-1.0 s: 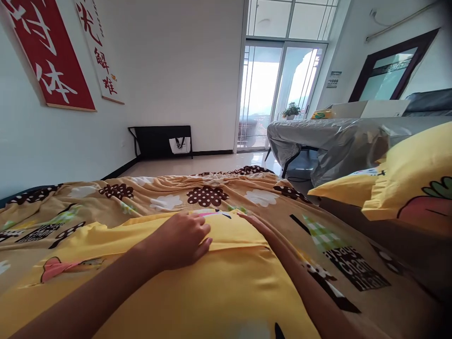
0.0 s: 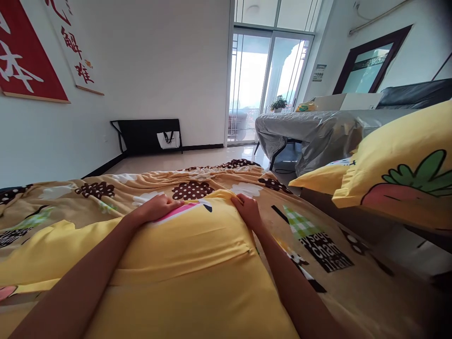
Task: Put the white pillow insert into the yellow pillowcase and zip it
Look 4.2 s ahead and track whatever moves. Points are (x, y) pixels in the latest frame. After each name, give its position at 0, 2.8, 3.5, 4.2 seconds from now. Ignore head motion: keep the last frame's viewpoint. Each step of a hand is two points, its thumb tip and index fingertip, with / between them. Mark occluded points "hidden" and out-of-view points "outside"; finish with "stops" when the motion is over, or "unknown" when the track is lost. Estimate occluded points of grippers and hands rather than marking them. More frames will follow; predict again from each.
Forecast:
yellow rabbit-print pillowcase: (169, 273) (143, 260) (165, 237) (172, 240)
white pillow insert: hidden hidden (101, 263) (116, 270)
left hand: (184, 204)/(166, 213) (214, 295)/(224, 292) (229, 222)/(233, 213) (221, 216)/(233, 218)
right hand: (232, 199)/(234, 205) (223, 237)/(217, 234) (238, 211)/(231, 209) (239, 215)/(227, 207)

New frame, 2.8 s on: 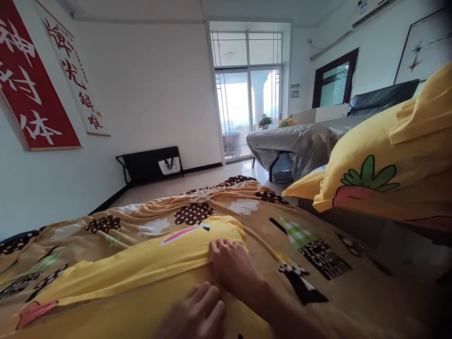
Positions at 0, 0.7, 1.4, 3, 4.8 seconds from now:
yellow rabbit-print pillowcase: (148, 282) (167, 261) (175, 264) stops
white pillow insert: hidden (112, 290) (124, 300) hidden (122, 303)
left hand: (212, 309)/(222, 307) (224, 239)/(229, 231) (219, 235)/(231, 235) unknown
right hand: (219, 253)/(214, 252) (232, 227)/(226, 227) (233, 231)/(222, 225) stops

